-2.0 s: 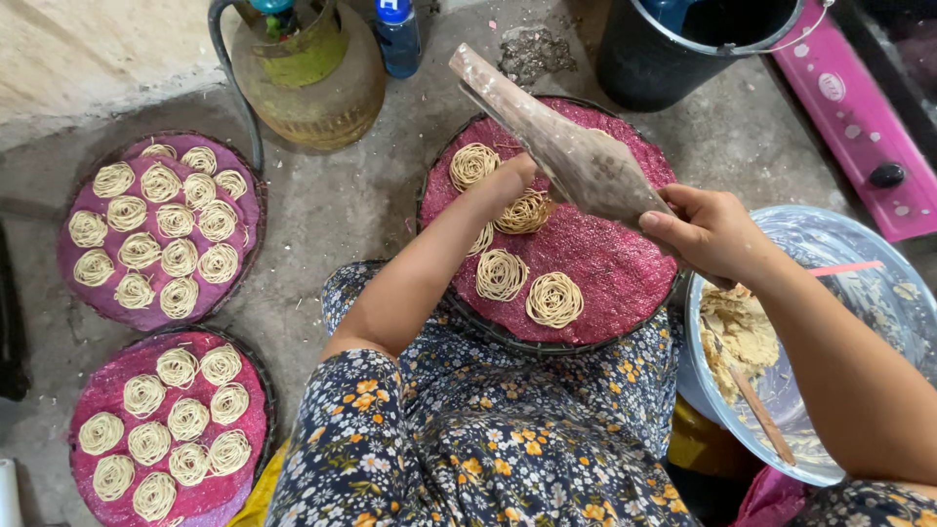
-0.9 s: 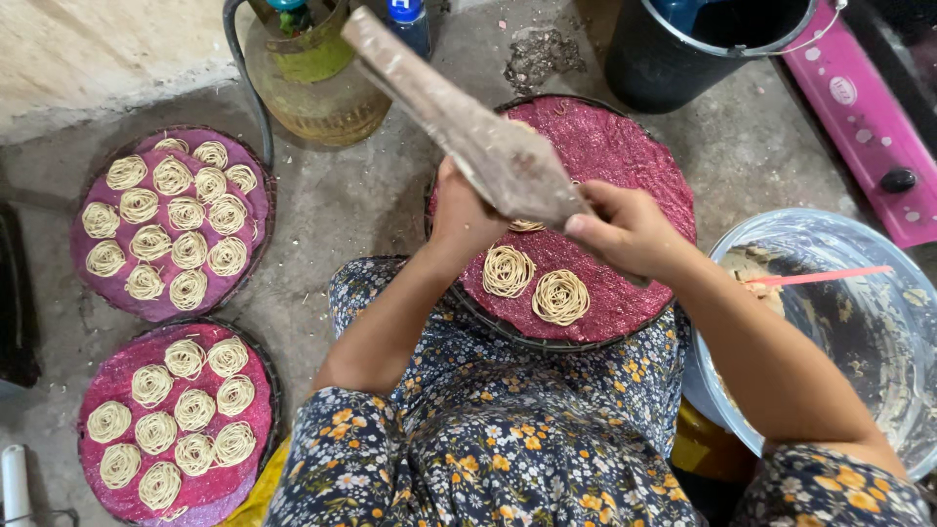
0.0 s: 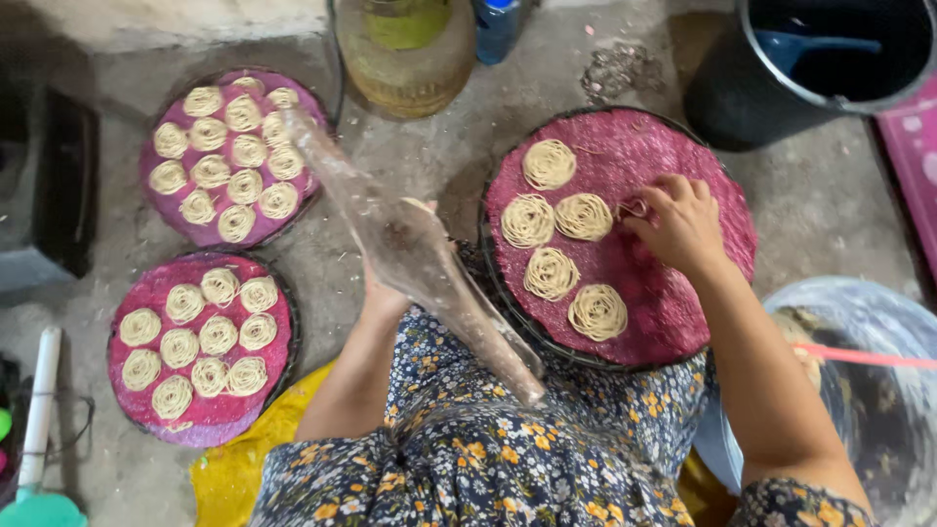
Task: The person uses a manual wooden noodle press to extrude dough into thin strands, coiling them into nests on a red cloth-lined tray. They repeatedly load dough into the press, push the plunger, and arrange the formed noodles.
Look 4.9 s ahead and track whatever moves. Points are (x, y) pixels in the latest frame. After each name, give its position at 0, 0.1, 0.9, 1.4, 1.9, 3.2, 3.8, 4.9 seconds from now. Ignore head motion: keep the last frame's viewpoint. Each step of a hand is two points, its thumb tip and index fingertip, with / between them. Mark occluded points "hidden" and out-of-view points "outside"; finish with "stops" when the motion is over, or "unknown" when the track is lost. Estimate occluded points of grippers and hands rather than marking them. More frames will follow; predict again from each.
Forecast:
wooden press plunger: (407, 246) (421, 236) (473, 225) (457, 266) (445, 262) (569, 202) hidden outside
wooden press handle with metal barrel: (447, 256) (459, 237) (446, 241) (492, 265) (487, 266) (539, 210) hidden (872, 336)
left hand: (440, 243)/(424, 210) (453, 237)/(436, 204) (486, 243)/(471, 217) (494, 268)/(487, 234) (480, 263)/(473, 229) (564, 247)/(551, 213) (795, 273)/(795, 257) (893, 395)/outside
right hand: (630, 224)/(640, 195) (623, 219)/(632, 186) (656, 201)/(661, 205) (650, 235)/(658, 213) (626, 223)/(626, 218) (572, 242)/(577, 232) (665, 258)/(676, 241) outside

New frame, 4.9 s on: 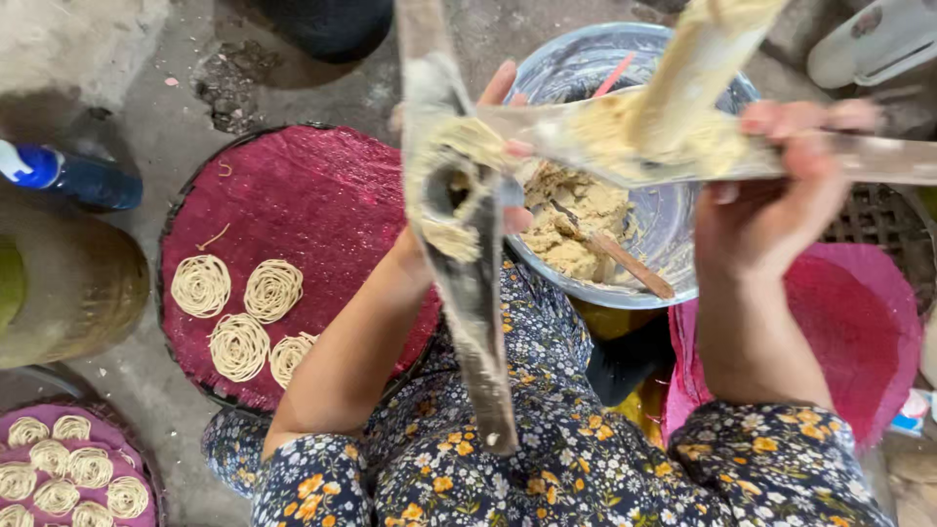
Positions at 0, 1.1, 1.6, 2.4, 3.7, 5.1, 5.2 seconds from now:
wooden press plunger: (666, 129) (447, 211) (513, 226) (534, 228) (512, 205) (509, 177) (538, 168)
wooden press handle with metal barrel: (451, 198) (278, 239) (455, 208) (489, 188) (440, 170) (447, 154) (478, 159)
wooden spatula: (630, 263) (632, 227) (720, 175) (595, 192) (626, 136) (586, 155) (581, 125)
left hand: (516, 217)/(512, 154) (358, 227)/(338, 182) (468, 215)/(444, 171) (483, 186)/(472, 163) (443, 166)/(437, 148) (449, 136)/(440, 126) (463, 143)/(453, 128)
right hand: (781, 155)/(797, 125) (659, 237)/(649, 233) (754, 194)/(724, 179) (672, 165)/(630, 143) (672, 135)/(677, 87) (621, 171)/(624, 144) (615, 156)/(626, 125)

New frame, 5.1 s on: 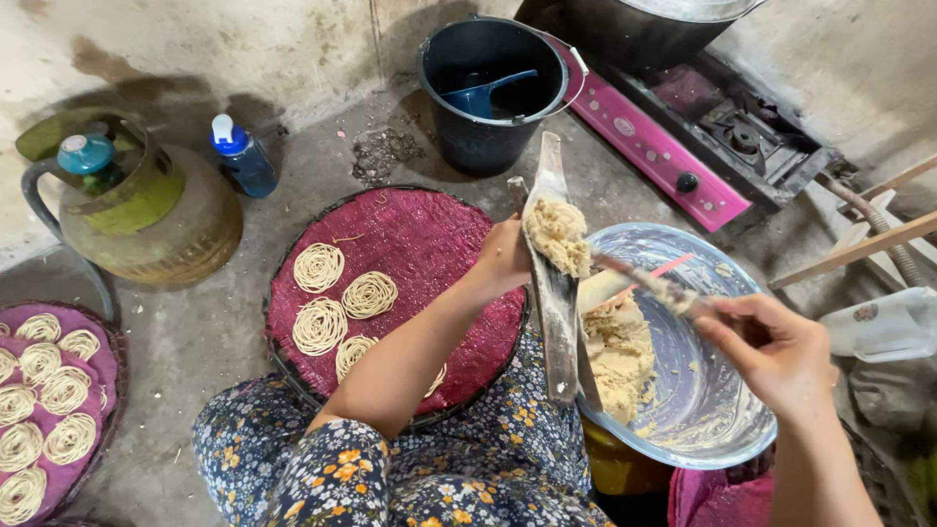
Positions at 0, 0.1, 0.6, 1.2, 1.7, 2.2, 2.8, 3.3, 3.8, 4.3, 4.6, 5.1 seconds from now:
wooden press plunger: (593, 296) (621, 297) (620, 320) (582, 328) (542, 311) (531, 283) (424, 259) (484, 281) (450, 250) (462, 244) (462, 269) (456, 282)
wooden press handle with metal barrel: (553, 261) (577, 272) (583, 278) (547, 265) (431, 207) (407, 304) (397, 289) (374, 356) (409, 284) (415, 261) (412, 285) (403, 293)
wooden spatula: (674, 296) (683, 270) (662, 259) (650, 287) (648, 427) stops
left hand: (562, 249)/(556, 240) (572, 257)/(568, 244) (576, 277)/(574, 257) (557, 260)/(566, 255) (475, 257)/(489, 218) (430, 331)/(434, 239) (410, 314)/(405, 282) (292, 228)/(321, 99) (293, 163)/(316, 150) (268, 148)/(303, 159) (250, 165)/(284, 175) (235, 174)/(272, 193)
right hand: (698, 316)/(704, 298) (702, 300)/(715, 283) (672, 289)/(689, 281) (671, 313)/(684, 299) (675, 355)/(637, 312) (535, 326)/(545, 233) (436, 359)/(443, 258) (539, 359)/(447, 361) (527, 298)/(486, 294) (543, 306)/(524, 290) (554, 335)/(535, 309) (545, 350)/(523, 308)

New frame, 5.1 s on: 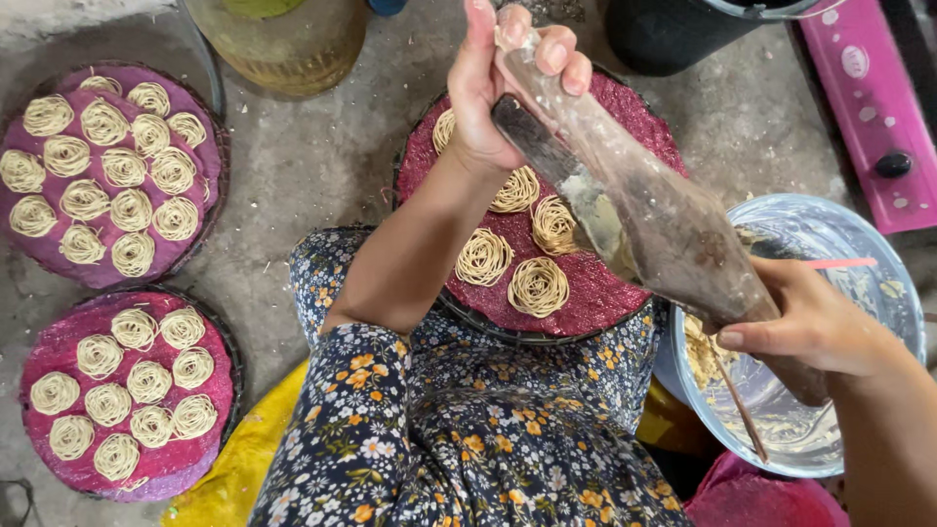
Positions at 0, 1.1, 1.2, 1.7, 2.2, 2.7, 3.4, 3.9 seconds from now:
wooden press plunger: (676, 234) (741, 210) (745, 213) (738, 280) (724, 275) (705, 283) (702, 290) (758, 266)
wooden press handle with metal barrel: (600, 222) (670, 183) (671, 186) (666, 283) (652, 253) (634, 257) (642, 265) (698, 243)
left hand: (469, 2)/(514, 47) (579, 227)/(577, 192) (569, 232)/(567, 177) (591, 18)/(670, 61) (576, 30)/(640, 55) (553, 15)/(612, 54) (639, 257)/(645, 256) (614, 279)/(616, 233)
right hand: (727, 338)/(698, 274) (742, 318)/(728, 269) (746, 326)/(730, 276) (776, 358)/(711, 327) (752, 362)/(729, 338) (742, 379)/(723, 330) (745, 393)/(730, 346) (778, 367)/(762, 327)

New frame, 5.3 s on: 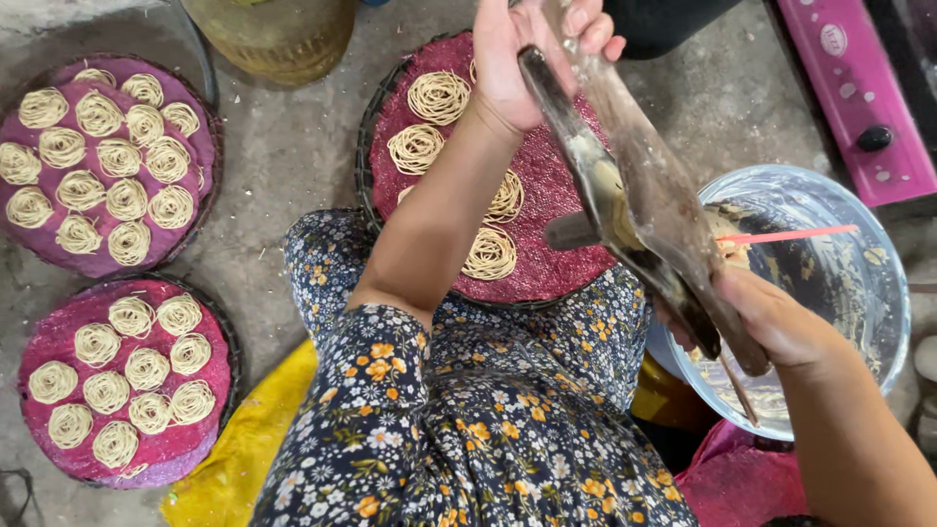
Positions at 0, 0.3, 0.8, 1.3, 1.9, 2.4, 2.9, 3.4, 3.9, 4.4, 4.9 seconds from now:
wooden press plunger: (666, 205) (616, 203) (636, 218) (632, 233) (655, 221) (696, 197) (528, 152) (253, 226) (260, 242) (212, 271) (206, 261)
wooden press handle with metal barrel: (603, 205) (571, 212) (582, 222) (570, 223) (605, 217) (644, 201) (489, 168) (319, 234) (328, 253) (280, 270) (275, 261)
left hand: outside (459, 17)/outside (451, 1)/(518, 19) (439, 7)/outside (598, 221)/(600, 226) (582, 242)/(582, 212) (544, 177)/(532, 144) (350, 229)/(334, 188) (365, 239)/(349, 193) (325, 253)/(302, 206) (321, 252)/(296, 205)
right hand: (726, 279)/(668, 304) (670, 256)/(650, 281) (705, 287)/(681, 278) (697, 302)/(676, 277) (718, 303)/(695, 284) (741, 283)/(716, 267) (637, 229)/(616, 180) (636, 192)/(628, 195) (572, 297)/(572, 294) (504, 200)/(495, 195) (530, 213)/(521, 206)

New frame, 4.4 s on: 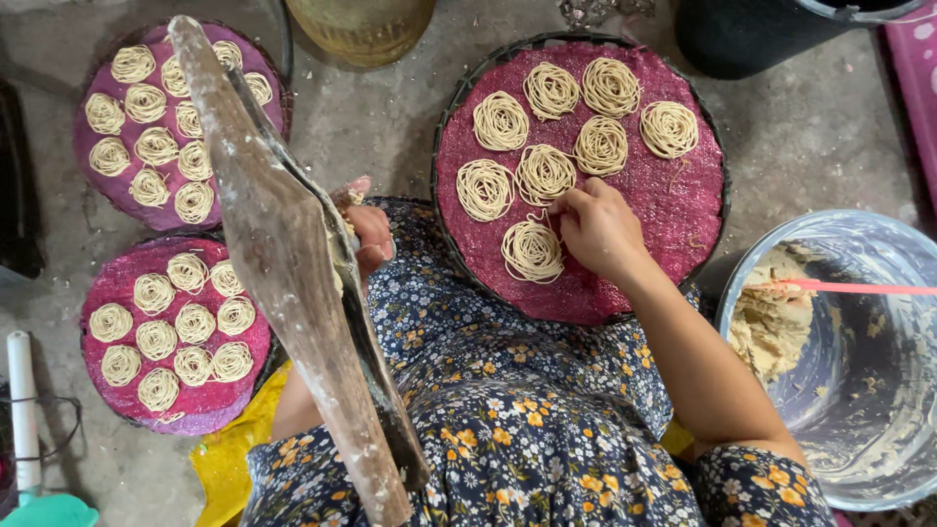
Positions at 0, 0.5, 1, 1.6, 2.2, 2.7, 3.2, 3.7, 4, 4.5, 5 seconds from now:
wooden press plunger: (281, 256) (276, 246) (298, 250) (311, 250) (722, 240) (909, 406) outside (873, 259) (603, 220) (574, 233) (622, 269)
wooden press handle with metal barrel: (343, 263) (340, 253) (358, 259) (369, 260) (671, 243) (743, 352) (771, 328) (734, 181) (490, 136) (438, 134) (486, 142)
small lump of dough: hidden hidden hidden hidden hidden hidden hidden hidden hidden (688, 241) (802, 358)
left hand: (388, 252)/(372, 203) (384, 251)/(366, 201) (398, 251)/(377, 191) (375, 234)/(393, 212) (653, 267)/(643, 246) (712, 341)/(723, 329) (774, 361)/(832, 338) (755, 207)/(776, 148) (441, 154)/(524, 72) (401, 172)/(473, 91) (462, 189)/(524, 130)
right hand: (567, 217)/(557, 210) (592, 234)/(583, 225) (576, 235)/(566, 226) (640, 275)/(639, 268) (801, 312)/(829, 269) (852, 386)/(936, 350) outside (688, 263)/(701, 243) (627, 218)/(628, 215) (692, 245)/(693, 232) (820, 373)/(811, 351)

